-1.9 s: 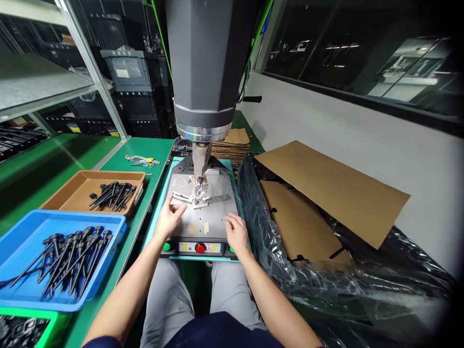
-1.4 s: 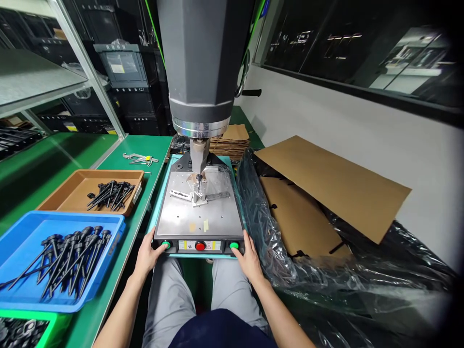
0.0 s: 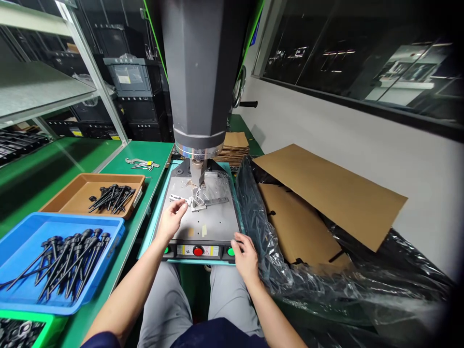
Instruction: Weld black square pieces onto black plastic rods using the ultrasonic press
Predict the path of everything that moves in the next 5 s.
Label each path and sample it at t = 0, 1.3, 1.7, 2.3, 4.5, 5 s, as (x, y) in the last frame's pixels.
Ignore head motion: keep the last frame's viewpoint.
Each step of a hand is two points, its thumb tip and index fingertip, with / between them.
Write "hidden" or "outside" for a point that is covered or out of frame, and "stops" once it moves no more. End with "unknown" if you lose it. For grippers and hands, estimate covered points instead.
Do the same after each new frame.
black plastic rod: (198, 190) (197, 192) (198, 230) (191, 235) hidden hidden
left hand: (186, 205)/(185, 201) (194, 188)/(184, 179) (186, 221)/(181, 210) (188, 248)/(194, 243) (16, 335)/outside (136, 271)/(138, 261)
right hand: (234, 241)/(234, 234) (200, 196)/(200, 190) (199, 235)/(199, 223) (190, 234)/(194, 221) unknown

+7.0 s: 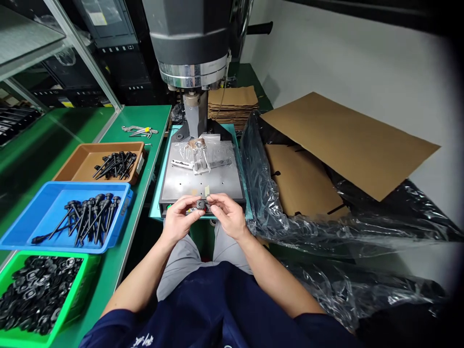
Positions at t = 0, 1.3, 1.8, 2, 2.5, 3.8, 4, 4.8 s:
black plastic rod: (207, 205) (196, 197) (185, 154) (183, 154) (184, 150) (192, 147) stops
black square piece: (201, 204) (203, 184) (199, 146) (196, 146) stops
clear plastic film: (196, 154) (193, 158) (189, 146) (188, 144) (189, 144) (194, 153) (196, 154) (200, 152)
left hand: (202, 213)/(201, 199) (194, 159)/(189, 158) (188, 141)/(178, 133) (188, 139)/(177, 132) (186, 140)/(176, 133) (189, 150)/(180, 147) (185, 150)/(179, 150) (170, 206)/(161, 194)
right hand: (211, 207)/(208, 197) (201, 186)/(201, 181) (201, 149)/(197, 142) (197, 146)/(194, 144) (198, 143)/(197, 145) (215, 150)/(209, 156) (217, 166)/(211, 171) (235, 206)/(243, 193)

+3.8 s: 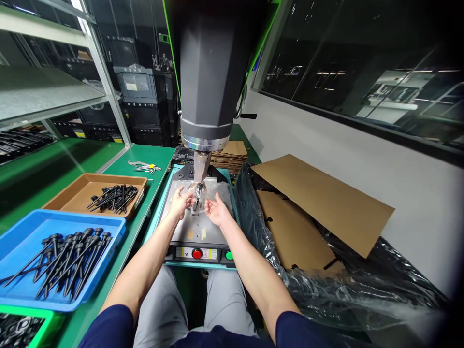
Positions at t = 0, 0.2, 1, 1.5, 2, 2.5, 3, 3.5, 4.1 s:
black plastic rod: (199, 190) (199, 190) (199, 190) (199, 190) (199, 190) (198, 197) (199, 192) (200, 208) (192, 237)
black square piece: (199, 186) (199, 186) (199, 186) hidden hidden hidden (201, 186) (204, 208) (199, 219)
left hand: (193, 191)/(183, 186) (189, 190)/(182, 188) (163, 247)/(156, 232) (162, 246)/(156, 233) (182, 200)/(180, 200) (195, 186)/(189, 184) (193, 179)/(189, 176) (194, 193)/(189, 186) (193, 245)/(195, 240)
right hand: (216, 193)/(210, 198) (217, 208)/(210, 212) (232, 254)/(240, 239) (232, 253)/(240, 239) (236, 241)/(235, 236) (198, 210)/(195, 203) (198, 188)/(199, 183) (200, 211)/(202, 206) (195, 225)/(200, 217)

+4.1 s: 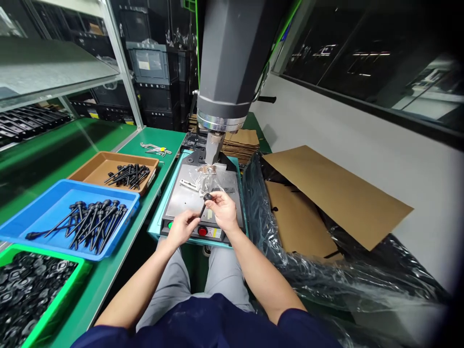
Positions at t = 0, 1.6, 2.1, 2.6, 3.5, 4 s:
black square piece: hidden hidden hidden (97, 243) (201, 221) hidden
left hand: (201, 221)/(202, 217) (27, 280)/(23, 276) (27, 303)/(33, 303) (98, 247)/(94, 246) (199, 224)/(197, 216) unknown

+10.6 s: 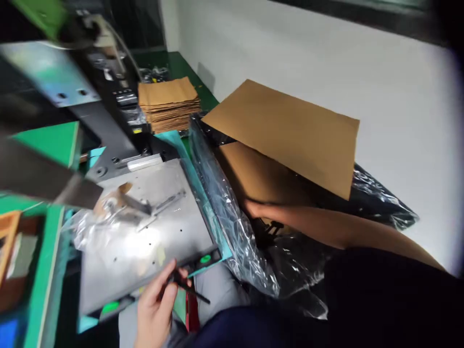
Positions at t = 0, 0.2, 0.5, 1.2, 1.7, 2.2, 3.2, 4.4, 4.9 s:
black plastic rod: (190, 289) (148, 314) outside outside (141, 331) (135, 290) (111, 216) (114, 212) (114, 212)
black square piece: (174, 276) (145, 314) outside outside (137, 321) (127, 269) (106, 203) stops
clear plastic film: (102, 218) (102, 218) (102, 218) (102, 218) (102, 218) (110, 227) (99, 206) (129, 201) (133, 203)
left hand: (174, 283)/(173, 261) (155, 327)/(137, 290) outside outside outside/(158, 337) (69, 251)/(88, 251) (66, 213)/(58, 193) (107, 226)/(82, 205) (112, 225)/(88, 206)

